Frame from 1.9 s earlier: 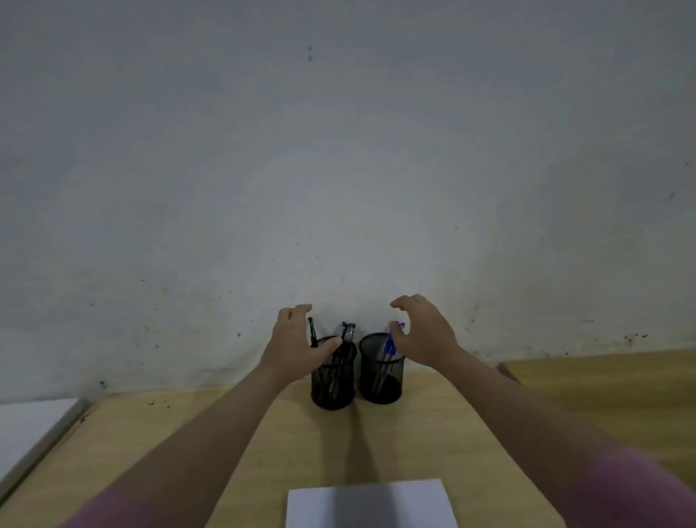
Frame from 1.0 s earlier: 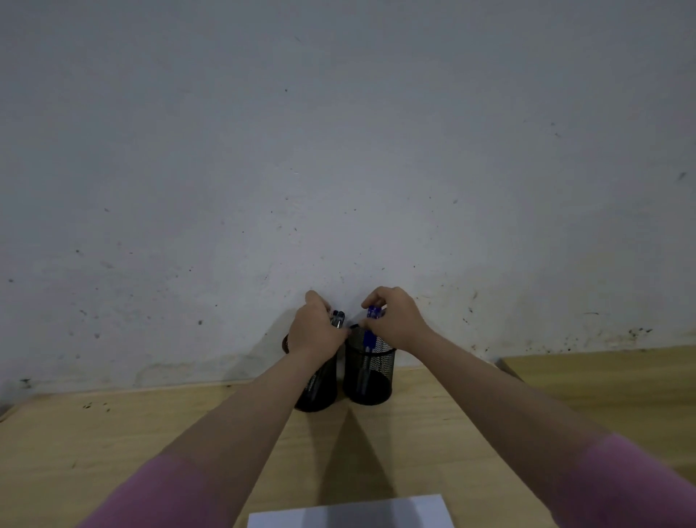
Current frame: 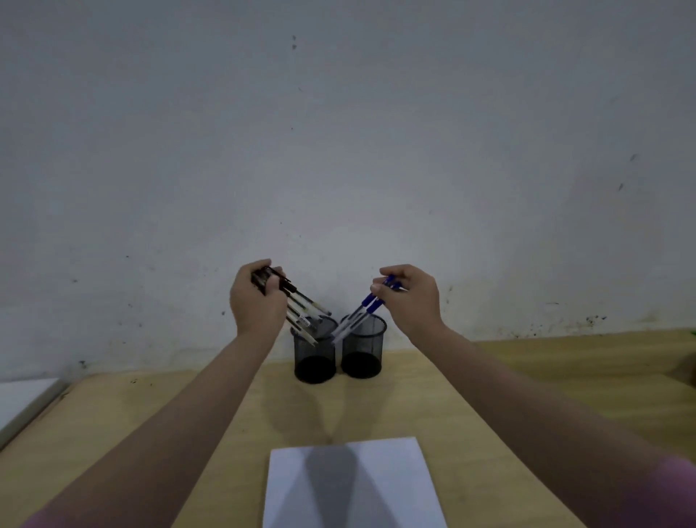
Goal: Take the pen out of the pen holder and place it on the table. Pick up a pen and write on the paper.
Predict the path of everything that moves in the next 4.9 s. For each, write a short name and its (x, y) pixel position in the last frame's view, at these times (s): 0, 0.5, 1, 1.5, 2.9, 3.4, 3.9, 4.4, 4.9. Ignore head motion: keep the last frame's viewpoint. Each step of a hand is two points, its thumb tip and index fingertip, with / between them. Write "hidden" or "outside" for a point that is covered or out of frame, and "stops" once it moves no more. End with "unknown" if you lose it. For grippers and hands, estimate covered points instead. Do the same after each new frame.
black gel pen: (291, 321) (279, 419) (279, 431) (264, 428) (509, 406) (410, 433) (349, 437) (325, 416) (327, 433)
black gel pen: (288, 305) (283, 405) stops
black gel pen: (296, 296) (279, 389) (274, 397) stops
black gel pen: (300, 293) (277, 383) (284, 390) stops
pair of blue pens: (363, 310) (348, 403) (346, 425) stops
white paper sheet: (350, 488) (350, 488) (350, 488) (350, 488) (350, 488) (350, 488) (350, 488) (350, 488) (378, 517)
clear and black pen cap: hidden hidden hidden hidden outside (195, 527) (185, 525) stops
left hand: (272, 277)/(270, 263) (248, 382)/(244, 371) (252, 393)/(235, 387) (215, 448)/(201, 422) outside (182, 519)/(186, 513) outside/(281, 476) outside/(281, 469) outside/(281, 474)
right hand: (374, 286)/(380, 275) (374, 384)/(378, 372) (339, 387)/(336, 382) (276, 428)/(273, 422) (493, 401)/(478, 417) (383, 450)/(381, 448) (313, 440)/(319, 446) (285, 416)/(298, 429) (295, 440)/(310, 448)

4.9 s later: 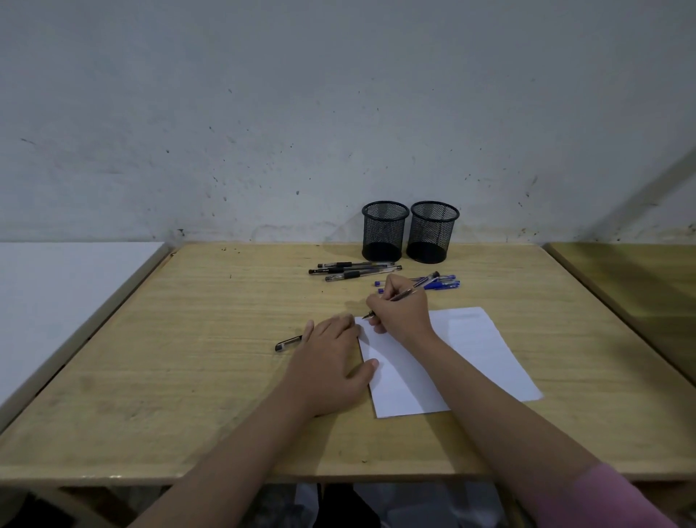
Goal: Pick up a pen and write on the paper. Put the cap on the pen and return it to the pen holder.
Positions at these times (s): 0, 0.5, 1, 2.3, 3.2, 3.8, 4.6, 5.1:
black gel pen: (401, 295) (395, 294) (397, 294) (408, 292) (476, 344) (419, 338) (411, 178) (396, 206)
white paper sheet: (444, 360) (433, 350) stops
clear and black pen cap: (288, 343) (288, 343) (288, 343) (303, 338) (368, 361) (367, 332) hidden hidden
left hand: (373, 359)/(361, 320) (375, 360)/(361, 317) (375, 361)/(362, 319) (312, 340)/(315, 330) (373, 363)/(385, 366) (381, 333)/(384, 325) (392, 215)/(363, 201) (391, 215)/(374, 221)
right hand: (372, 298)/(387, 302) (367, 301)/(381, 303) (370, 302)/(385, 302) (383, 289)/(379, 295) (416, 339)/(403, 342) (413, 340)/(415, 330) (416, 166)/(425, 145) (405, 198)/(404, 168)

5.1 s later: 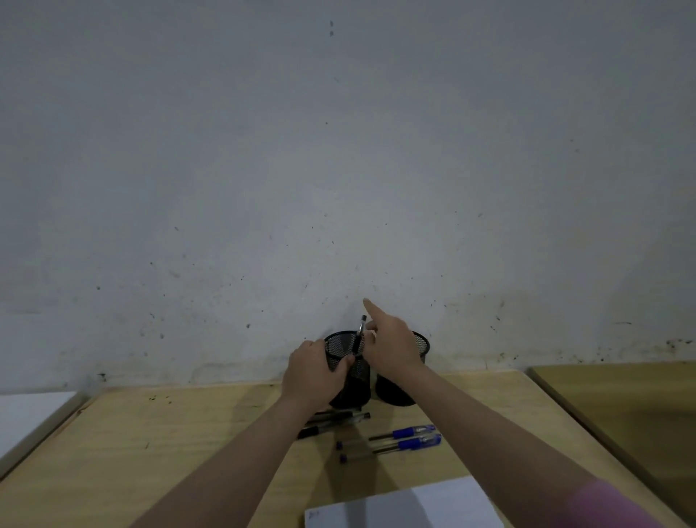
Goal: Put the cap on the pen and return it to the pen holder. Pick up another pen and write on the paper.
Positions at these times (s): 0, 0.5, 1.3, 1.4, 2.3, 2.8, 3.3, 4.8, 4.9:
black gel pen: (358, 342) (349, 366) stops
black gel pen: (329, 426) (329, 426) (300, 434) (296, 435) (360, 426) (348, 430) (483, 412) (379, 460) (376, 462)
clear and black pen cap: hidden hidden hidden hidden (284, 482) (301, 500) outside outside outside
left hand: (353, 353)/(334, 358) (299, 428)/(268, 388) (267, 498)/(236, 451) (265, 499)/(235, 445) (280, 511)/(276, 515) outside outside outside/(308, 505) outside/(306, 503)
right hand: (368, 331)/(365, 297) (331, 371)/(324, 365) (298, 432)/(293, 423) (296, 430)/(291, 423) (321, 421)/(317, 445) (319, 424)/(318, 458) (444, 409)/(452, 434) (343, 474)/(359, 484) (342, 478)/(358, 486)

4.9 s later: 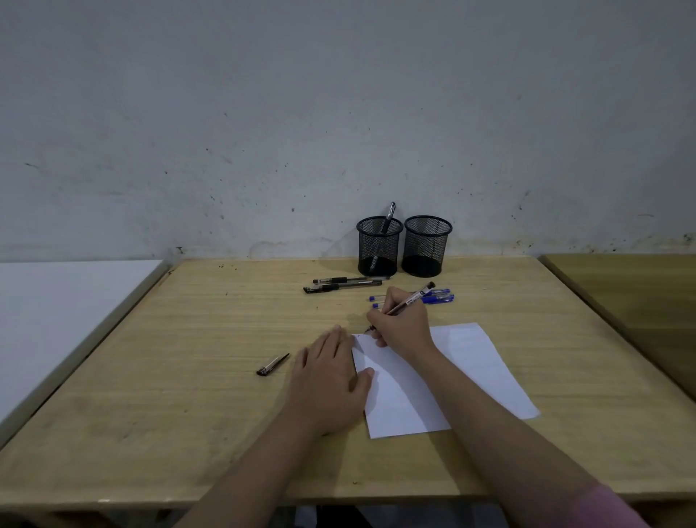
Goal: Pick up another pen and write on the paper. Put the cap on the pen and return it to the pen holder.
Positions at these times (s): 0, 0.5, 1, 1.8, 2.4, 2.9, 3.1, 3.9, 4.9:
black gel pen: (401, 306) (400, 306) (401, 305) (417, 302) (395, 328) (398, 342) (401, 343) (449, 328) (398, 306)
clear and black pen cap: (273, 365) (273, 365) (273, 365) (273, 365) (273, 366) (310, 364) (329, 366) (358, 355) (355, 303)
left hand: (368, 363)/(350, 324) (368, 364)/(350, 323) (368, 365)/(350, 325) (369, 366)/(350, 325) (266, 368)/(270, 359) (324, 370)/(325, 356) (343, 377)/(346, 363) (352, 363)/(357, 354) (346, 302)/(355, 297)
right hand: (376, 313)/(388, 315) (373, 316)/(386, 315) (375, 315)/(387, 314) (388, 299)/(399, 308) (364, 326)/(365, 329) (363, 347)/(361, 353) (358, 357)/(359, 363) (403, 343)/(413, 351) (393, 316)/(398, 288)

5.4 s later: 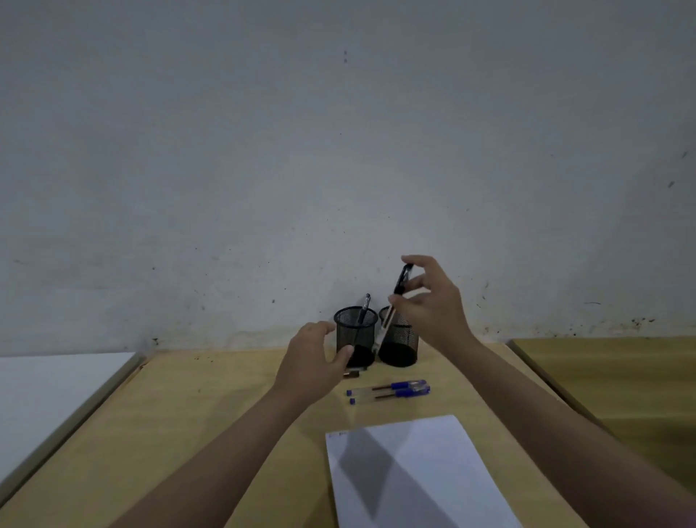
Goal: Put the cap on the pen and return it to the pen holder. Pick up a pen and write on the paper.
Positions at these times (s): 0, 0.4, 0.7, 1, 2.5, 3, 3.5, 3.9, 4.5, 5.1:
black gel pen: (394, 305) (375, 307) (365, 325) stops
black gel pen: (350, 375) (350, 375) (350, 375) (350, 375) (321, 409) (355, 421) (494, 375) (418, 400) (391, 389) (390, 398)
clear and black pen cap: hidden hidden hidden hidden (280, 445) (288, 479) (246, 485) (240, 484) (234, 491) (234, 491)
left hand: (350, 343)/(334, 320) (351, 321)/(340, 315) (353, 323)/(336, 311) (325, 374)/(308, 351) (295, 438)/(296, 425) (310, 474)/(311, 460) (258, 481)/(262, 488) (238, 477)/(239, 472) (335, 474)/(334, 430) (334, 476)/(338, 432)
right hand: (390, 296)/(401, 259) (375, 292)/(380, 277) (384, 300)/(381, 280) (382, 312)/(375, 307) (336, 408)/(341, 404) (337, 422)/(329, 448) (472, 374)/(469, 386) (393, 406)/(392, 412) (358, 400)/(368, 403) (359, 411)/(376, 413)

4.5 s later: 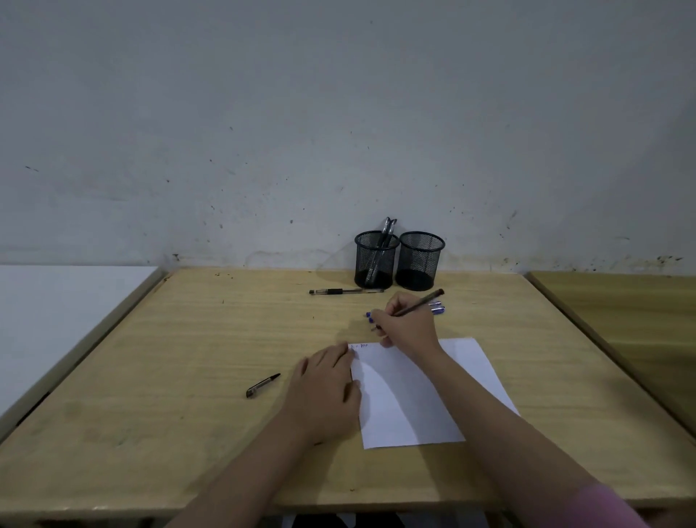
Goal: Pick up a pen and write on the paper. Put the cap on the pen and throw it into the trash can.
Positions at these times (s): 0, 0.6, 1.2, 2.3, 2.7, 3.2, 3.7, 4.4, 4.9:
black gel pen: (409, 309) (407, 317) (410, 316) (396, 352) (408, 369) (447, 358) (534, 425) outside hidden
clear and black pen cap: (262, 384) (262, 384) (262, 384) (296, 396) (329, 415) (376, 389) (507, 429) hidden hidden
left hand: (355, 377)/(354, 341) (355, 377)/(358, 343) (356, 378)/(358, 343) (299, 405)/(305, 394) (332, 419)/(342, 411) (375, 395)/(388, 386) (523, 441)/(523, 404) (679, 473)/(680, 455) (668, 486)/(661, 460)
right hand: (377, 316)/(387, 319) (377, 326)/(394, 328) (382, 326)/(398, 328) (362, 363)/(358, 365) (368, 394)/(360, 391) (398, 394)/(400, 436) (574, 462)/(559, 441) outside outside

